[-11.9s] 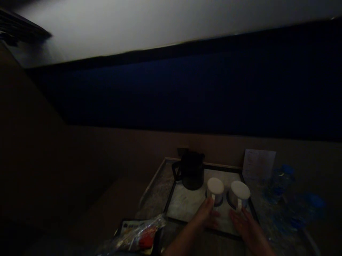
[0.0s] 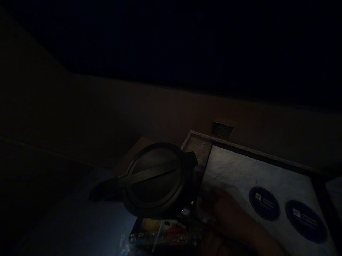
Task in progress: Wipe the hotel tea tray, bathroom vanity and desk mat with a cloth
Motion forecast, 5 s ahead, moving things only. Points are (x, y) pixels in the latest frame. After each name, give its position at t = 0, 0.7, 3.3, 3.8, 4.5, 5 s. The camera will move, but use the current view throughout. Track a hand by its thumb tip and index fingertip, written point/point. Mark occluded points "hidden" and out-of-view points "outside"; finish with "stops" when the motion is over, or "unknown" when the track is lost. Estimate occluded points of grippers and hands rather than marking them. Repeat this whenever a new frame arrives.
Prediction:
white wiping cloth: (209, 208) (210, 202) (242, 175) (271, 238) (276, 250) (243, 237)
right hand: (209, 221)/(201, 211) (211, 220)/(203, 219) (231, 170)/(232, 162) (272, 243)/(257, 225) (270, 250)/(266, 242) (245, 252)/(234, 230)

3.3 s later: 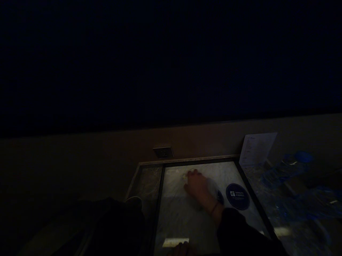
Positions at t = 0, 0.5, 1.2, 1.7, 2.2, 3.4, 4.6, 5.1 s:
white wiping cloth: (194, 188) (222, 236) (228, 245) (203, 255) hidden (245, 229) hidden hidden
right hand: (183, 190)/(184, 180) (222, 242)/(212, 232) (223, 250)/(223, 243) outside/(196, 253) unknown

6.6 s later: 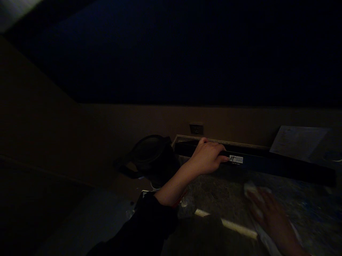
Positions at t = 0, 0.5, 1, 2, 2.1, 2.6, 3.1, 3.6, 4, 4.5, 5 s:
white wiping cloth: (262, 215) (252, 199) (244, 186) (235, 219) (240, 234) (243, 227) (243, 225) (240, 220) (238, 217) (225, 216) (296, 242)

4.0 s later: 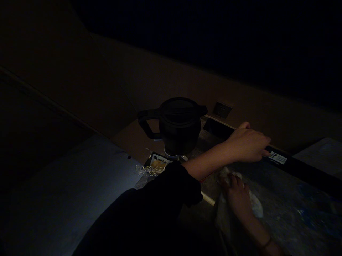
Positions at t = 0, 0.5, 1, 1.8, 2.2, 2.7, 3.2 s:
white wiping cloth: (236, 201) (224, 197) (280, 233) (268, 231) (273, 235) (229, 193) (239, 199)
right hand: (231, 190)/(222, 181) (219, 186)/(214, 176) (272, 224)/(270, 211) (266, 215)/(263, 202) (264, 223)/(260, 208) (222, 203)/(212, 186) (234, 204)/(220, 191)

